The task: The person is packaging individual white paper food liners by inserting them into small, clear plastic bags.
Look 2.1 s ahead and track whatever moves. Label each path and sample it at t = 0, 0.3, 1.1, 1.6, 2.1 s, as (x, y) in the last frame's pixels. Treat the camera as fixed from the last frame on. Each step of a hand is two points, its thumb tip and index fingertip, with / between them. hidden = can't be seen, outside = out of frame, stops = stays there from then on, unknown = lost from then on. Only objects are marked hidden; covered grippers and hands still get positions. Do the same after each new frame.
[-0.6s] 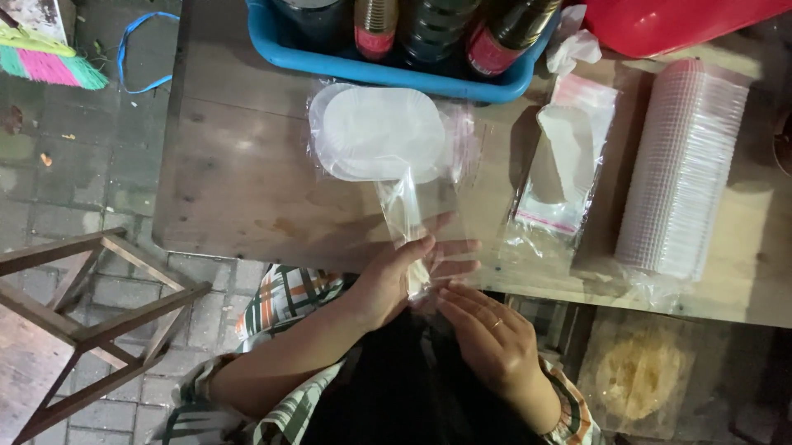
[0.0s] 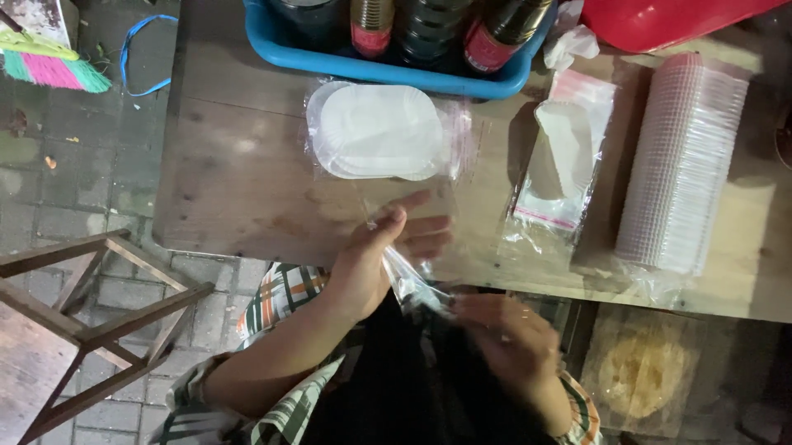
small clear plastic bag: (406, 222) (414, 215) (504, 166) (496, 165) (496, 165)
small clear plastic bag: (418, 279) (478, 275) (638, 262) (527, 307) (479, 303)
left hand: (399, 212)/(432, 194) (416, 207)/(436, 182) (518, 246)/(504, 165) (507, 298)/(509, 295) (466, 281)/(475, 279)
right hand: (461, 320)/(460, 315) (603, 316)/(608, 322) (672, 310)/(689, 316) (566, 296)/(561, 258) (483, 303)/(494, 239)

